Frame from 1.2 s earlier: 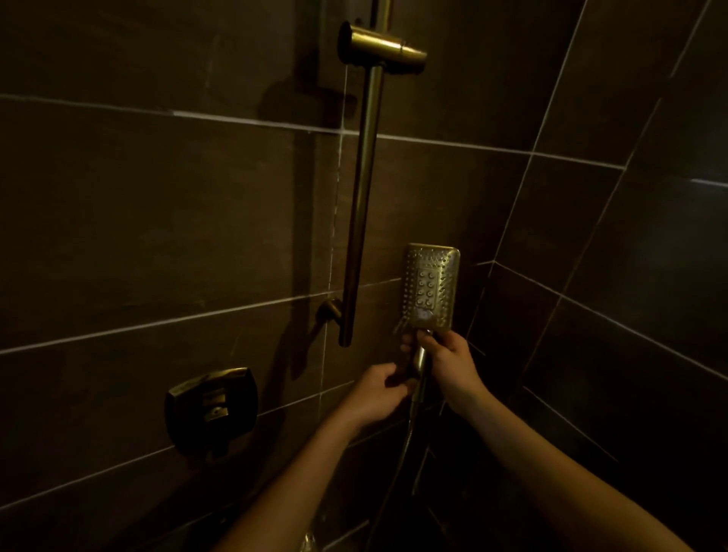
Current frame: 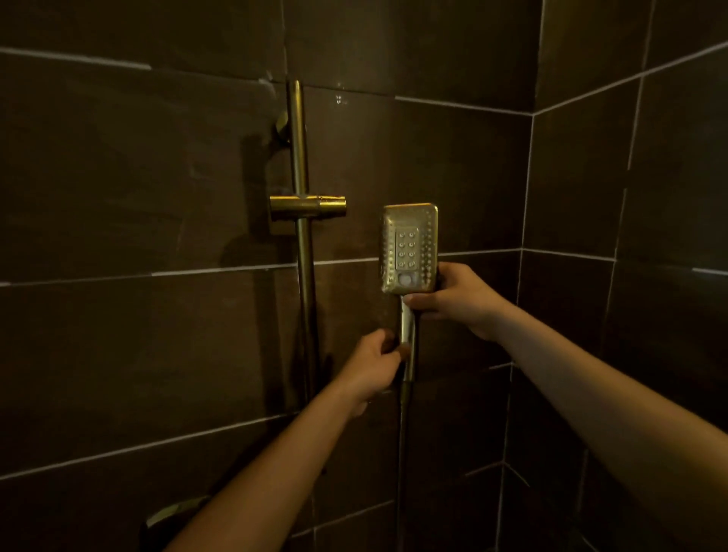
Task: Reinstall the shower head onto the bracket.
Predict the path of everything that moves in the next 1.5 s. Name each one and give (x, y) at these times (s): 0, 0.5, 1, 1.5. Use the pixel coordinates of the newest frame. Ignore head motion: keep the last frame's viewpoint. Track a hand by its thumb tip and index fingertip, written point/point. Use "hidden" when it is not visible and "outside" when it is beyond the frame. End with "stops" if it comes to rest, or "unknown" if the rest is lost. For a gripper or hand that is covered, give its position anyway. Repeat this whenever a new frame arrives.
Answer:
rectangular chrome handheld shower head with hose: (409, 264) (389, 152) (363, 60) (347, 30)
left hand: (407, 345)/(407, 341) (337, 232)/(334, 196) (292, 257)/(296, 183) (290, 260)/(293, 184)
right hand: (407, 303)/(407, 280) (386, 209)/(389, 190) (358, 120)/(357, 102) (342, 90)/(339, 74)

